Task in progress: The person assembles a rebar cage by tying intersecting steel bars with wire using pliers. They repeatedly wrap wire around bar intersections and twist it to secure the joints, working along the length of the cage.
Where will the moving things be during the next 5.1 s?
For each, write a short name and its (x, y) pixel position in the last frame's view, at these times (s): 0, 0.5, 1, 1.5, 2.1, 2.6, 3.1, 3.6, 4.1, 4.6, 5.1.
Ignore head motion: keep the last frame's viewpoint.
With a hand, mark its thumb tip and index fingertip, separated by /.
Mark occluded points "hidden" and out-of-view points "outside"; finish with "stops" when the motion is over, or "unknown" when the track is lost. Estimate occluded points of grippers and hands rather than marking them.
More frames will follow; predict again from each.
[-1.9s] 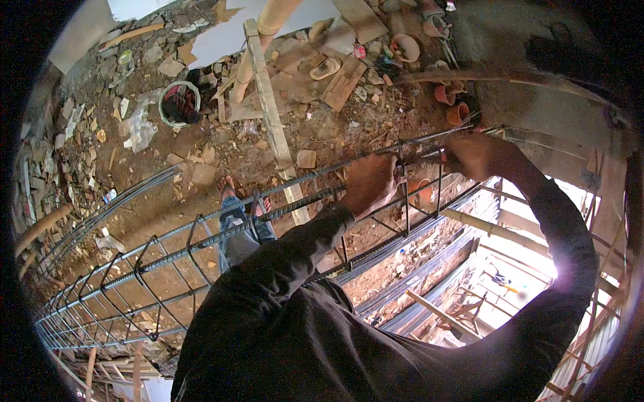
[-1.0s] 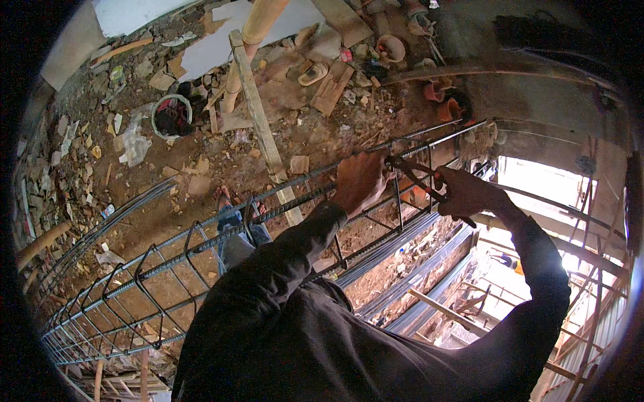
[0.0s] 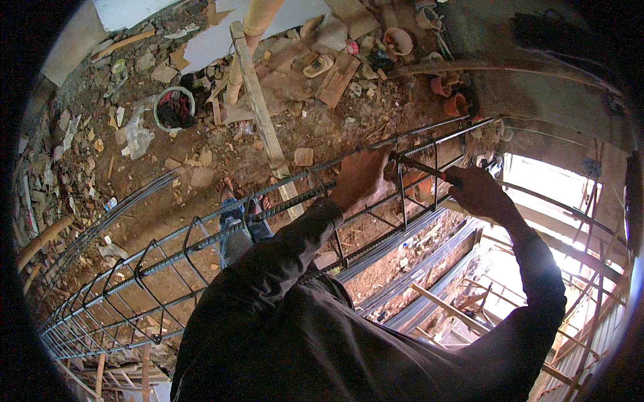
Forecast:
pliers with orange and black handles: (425, 169) (461, 195) (460, 168) (436, 154) (443, 148) (455, 141) (423, 151) (451, 139) (425, 150) (458, 144) (420, 148)
left hand: (390, 184)/(387, 152) (437, 186)/(454, 155) (451, 160)/(451, 131) (439, 180)/(438, 142) (437, 175)/(445, 131) (457, 175)/(460, 151) (454, 162)/(451, 163) (455, 156)/(459, 129) (456, 160)/(453, 147) (459, 161)/(458, 132) (463, 159)/(452, 154)
right hand: (452, 190)/(450, 179) (454, 204)/(449, 196) (471, 167)/(466, 142) (468, 144)/(459, 127) (469, 141)/(459, 125) (468, 151)/(452, 124) (458, 132)/(443, 110) (468, 148)/(460, 132) (460, 123)/(445, 99) (465, 147)/(445, 124) (464, 128)/(452, 107)

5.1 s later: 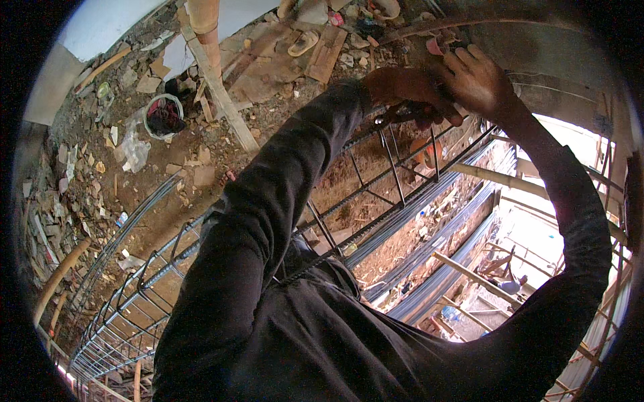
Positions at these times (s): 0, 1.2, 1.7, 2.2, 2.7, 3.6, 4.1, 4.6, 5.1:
pliers with orange and black handles: (408, 114) (431, 225) (358, 283) (317, 306) (241, 330) (201, 297) (211, 274) (214, 283) (233, 307)
left hand: (458, 121)/(447, 116) (339, 216)/(329, 219) (362, 288)/(354, 261) (319, 308)/(306, 292) (250, 337)/(238, 326) (211, 295)/(204, 294) (217, 279)/(209, 275) (231, 279)/(213, 283) (319, 264)/(313, 261)
right hand: (458, 85)/(439, 61) (414, 236)/(407, 236) (372, 277)/(362, 275) (358, 288)/(355, 280) (424, 264)/(424, 251) (317, 214)/(327, 199) (322, 208)/(329, 191) (323, 213)/(327, 196) (324, 218)/(331, 201)

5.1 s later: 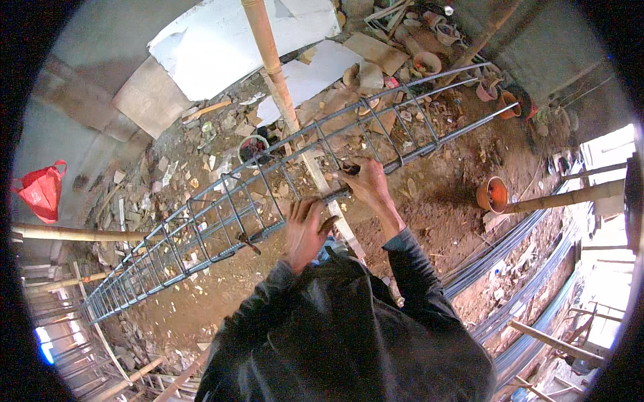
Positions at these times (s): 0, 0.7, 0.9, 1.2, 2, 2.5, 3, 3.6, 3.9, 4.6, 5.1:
thin tie wire: hidden hidden hidden (349, 199) (347, 204) (348, 200) (343, 177) (351, 181) (350, 184) (353, 193) (357, 198)
left hand: (329, 217)/(321, 206) (347, 192)/(335, 188) (347, 191)/(330, 181) (346, 191)/(326, 181) (355, 192)/(342, 194) (355, 191)/(341, 190) (351, 195)/(345, 187) (354, 195)/(347, 188) (353, 195)/(346, 187) (356, 197)/(343, 188) (358, 201)/(344, 190)
right hand: (336, 174)/(346, 168) (392, 231)/(392, 226) (367, 233)/(366, 231) (356, 208)/(351, 204) (354, 221)/(349, 223) (357, 215)/(353, 215) (340, 174)/(342, 163) (353, 183)/(353, 181) (353, 181)/(353, 178) (368, 199)/(365, 197) (370, 196)/(364, 196)

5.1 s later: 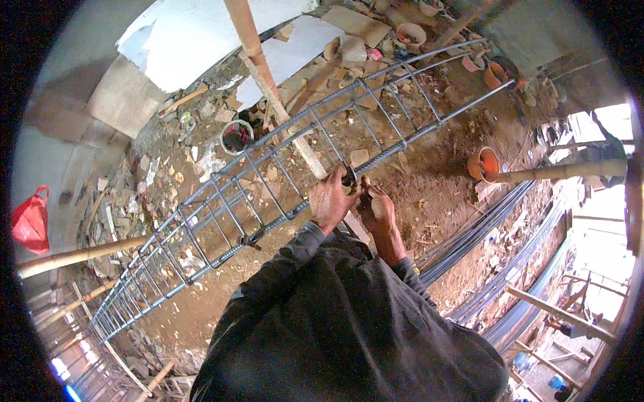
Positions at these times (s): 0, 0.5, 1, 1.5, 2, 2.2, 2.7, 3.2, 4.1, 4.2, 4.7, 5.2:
thin tie wire: (357, 183) (356, 178) (352, 177) (348, 171) (349, 172) (346, 176) (345, 183) (347, 185) (344, 189) (345, 185) (346, 184) (291, 216)
left hand: (359, 186)/(343, 176) (362, 181)/(343, 177) (360, 184)/(340, 183) (355, 181)/(348, 177) (347, 184)/(349, 174) (343, 178)/(342, 179) (353, 169)/(345, 177) (354, 170)/(342, 179) (355, 172)/(346, 183) (355, 171)/(346, 183) (356, 169)/(344, 178) (310, 222)/(299, 219)
right hand: (370, 180)/(364, 179) (358, 188)/(355, 180) (363, 175)/(360, 175) (352, 158)/(363, 152) (355, 175)/(363, 167) (355, 182)/(360, 177) (357, 188)/(366, 182) (357, 201)/(358, 197) (349, 200)/(348, 199) (349, 200)/(348, 199) (356, 190)/(352, 200) (413, 181)/(416, 177)

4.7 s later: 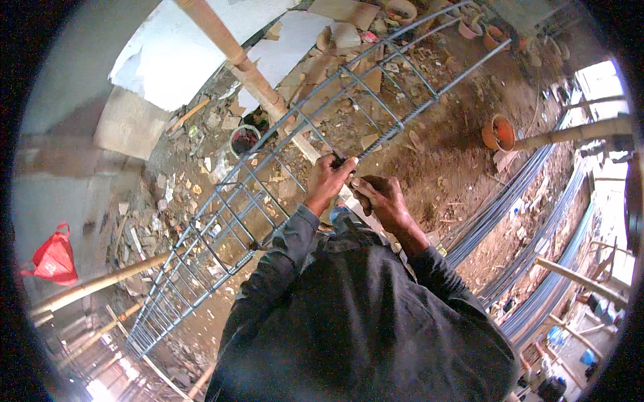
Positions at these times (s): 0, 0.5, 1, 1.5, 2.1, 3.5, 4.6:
pliers with orange and black handles: (257, 246) (257, 246) (256, 244) (255, 249) (251, 248) (245, 261) (421, 158)
thin tie wire: (349, 175) (294, 217) (294, 217) (294, 217) (294, 217) (294, 217) (353, 172)
left hand: (356, 159)/(346, 169) (314, 220)/(303, 219) (274, 240)/(257, 235) (256, 244)/(246, 238) (253, 246)/(246, 235) (225, 242)/(222, 242) (343, 179)/(358, 186)
right hand: (356, 181)/(356, 191) (412, 165)/(416, 159) (348, 200)/(351, 195) (445, 328)/(460, 339) (289, 265)/(288, 256) (275, 264)/(264, 258) (429, 192)/(420, 174)

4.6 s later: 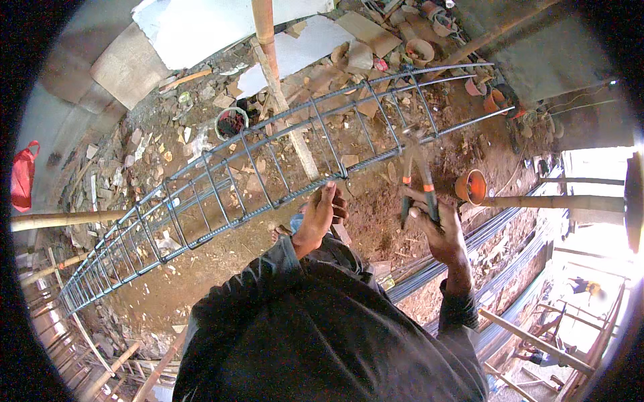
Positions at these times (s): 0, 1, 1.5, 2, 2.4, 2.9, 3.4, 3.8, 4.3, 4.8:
pliers with orange and black handles: (418, 181) (379, 207) (383, 205) (378, 201) (372, 205) (359, 206) (369, 224) (378, 209) (378, 210) (370, 206)
left hand: (333, 183)/(343, 193) (354, 190)/(359, 194) (361, 194)/(363, 205) (387, 184)/(400, 191) (387, 198)/(388, 206) (376, 206)/(369, 205) (377, 231)/(382, 227) (345, 230)/(346, 208) (377, 183)/(391, 197) (369, 180)/(372, 198)
right hand: (414, 213)/(408, 196) (394, 227)/(388, 220) (397, 216)/(389, 216) (394, 231)/(395, 204) (382, 219)/(380, 209) (355, 227)/(359, 213) (374, 234)/(365, 228) (396, 215)/(382, 204) (386, 240)/(381, 231) (375, 216)/(375, 202)

